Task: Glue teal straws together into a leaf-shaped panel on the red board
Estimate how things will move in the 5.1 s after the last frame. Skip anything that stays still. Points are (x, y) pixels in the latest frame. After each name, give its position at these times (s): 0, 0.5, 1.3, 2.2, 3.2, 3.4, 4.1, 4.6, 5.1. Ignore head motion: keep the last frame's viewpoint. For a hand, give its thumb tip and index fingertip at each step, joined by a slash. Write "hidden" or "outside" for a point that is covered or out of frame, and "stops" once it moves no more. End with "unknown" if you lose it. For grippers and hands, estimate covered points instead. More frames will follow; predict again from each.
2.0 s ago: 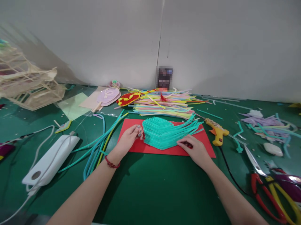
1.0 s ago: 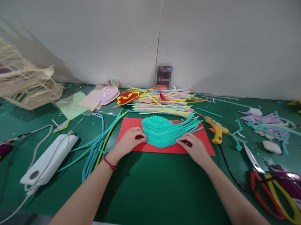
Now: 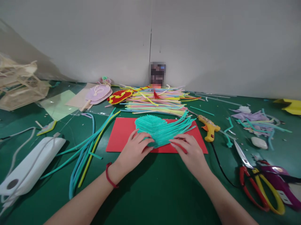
left hand: (150, 146)/(154, 143) (155, 146)/(155, 147) (154, 145)/(155, 147) (158, 150)/(158, 142) (131, 129)/(134, 124) (124, 127)/(128, 121) (134, 132)/(135, 131) (139, 142)/(139, 141) (139, 142)/(139, 141)
right hand: (174, 143)/(169, 142) (171, 139)/(171, 141) (171, 139)/(170, 141) (163, 154)/(160, 155) (210, 128)/(206, 125) (208, 127)/(208, 127) (180, 136)/(177, 134) stops

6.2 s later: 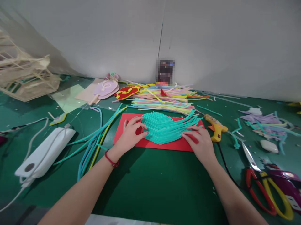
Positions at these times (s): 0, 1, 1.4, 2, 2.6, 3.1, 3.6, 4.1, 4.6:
left hand: (147, 133)/(146, 131) (182, 157)/(177, 141) (182, 154)/(178, 141) (180, 151)/(175, 139) (177, 150)/(174, 139) (178, 152)/(176, 140) (179, 154)/(175, 140) (178, 153)/(176, 141) (182, 155)/(179, 140)

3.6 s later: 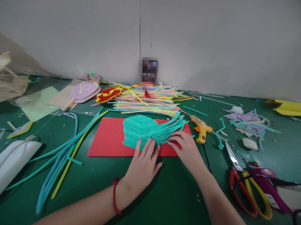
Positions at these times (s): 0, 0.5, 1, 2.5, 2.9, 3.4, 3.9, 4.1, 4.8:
left hand: (162, 162)/(160, 146) (162, 160)/(160, 147) (166, 164)/(163, 147) (166, 164)/(164, 150) (157, 150)/(160, 141) (152, 147)/(155, 136) (132, 165)/(134, 152) (134, 161)/(136, 147) (136, 160)/(136, 147)
right hand: (170, 141)/(168, 141) (169, 142)/(169, 141) (170, 141)/(169, 141) (171, 143)/(168, 142) (170, 142)/(167, 141) (173, 141)/(165, 138) (157, 162)/(151, 152) (158, 157)/(151, 146) (156, 154)/(152, 146)

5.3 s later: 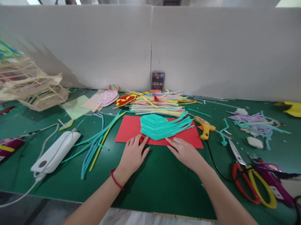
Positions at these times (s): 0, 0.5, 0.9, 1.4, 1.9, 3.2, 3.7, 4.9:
teal leaf-shaped straw panel: (160, 126) (160, 126) (160, 126) (165, 127) (168, 127) (173, 121) (158, 129) (159, 120)
left hand: (148, 147)/(148, 137) (148, 146)/(148, 136) (139, 138)/(142, 136) (144, 119)/(144, 120) (156, 125)/(153, 123) (161, 116)/(159, 114) (145, 125)/(145, 122) (162, 133)/(168, 130)
right hand: (170, 146)/(166, 139) (169, 145)/(165, 137) (171, 143)/(165, 139) (171, 142)/(166, 141) (171, 142)/(166, 141) (170, 143)/(167, 153) (181, 132)/(176, 127) (180, 127)/(180, 126)

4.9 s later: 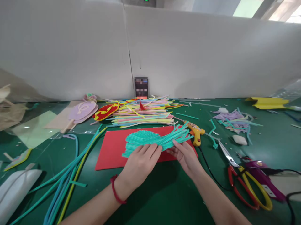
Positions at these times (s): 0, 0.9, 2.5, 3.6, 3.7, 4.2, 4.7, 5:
teal leaf-shaped straw panel: (149, 142) (147, 144) (134, 142) (135, 139) stops
yellow hot glue gun: (197, 131) (197, 131) hidden (177, 134) stops
left hand: (154, 154)/(161, 147) (153, 158)/(161, 152) (138, 146)/(148, 142) stops

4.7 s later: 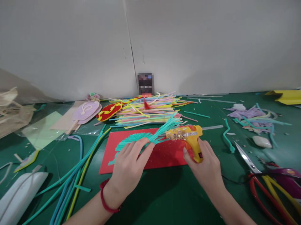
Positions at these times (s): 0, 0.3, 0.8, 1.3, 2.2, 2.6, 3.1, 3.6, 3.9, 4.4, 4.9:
teal leaf-shaped straw panel: (139, 142) (139, 142) (139, 142) (138, 142) (140, 145) (142, 146) (140, 146) (141, 149) stops
yellow hot glue gun: (189, 134) (188, 135) (190, 134) (194, 133) (203, 130) stops
left hand: (144, 149)/(152, 145) (145, 149)/(153, 145) (144, 149)/(151, 145) (143, 148)/(151, 143) (148, 152)/(155, 147) (152, 155)/(158, 150) (149, 157)/(154, 153) (156, 164)/(155, 162) (155, 163)/(155, 161) (156, 174)/(161, 163) (159, 174)/(161, 162)
right hand: (186, 148)/(191, 138) (185, 149)/(190, 139) (187, 147)/(192, 138) (190, 145)/(195, 137) (174, 146)/(174, 139) (175, 146)/(172, 144) (177, 149)/(172, 148) (174, 152)/(171, 150) (167, 158)/(162, 159) (171, 157)/(165, 157) (171, 156)/(166, 155)

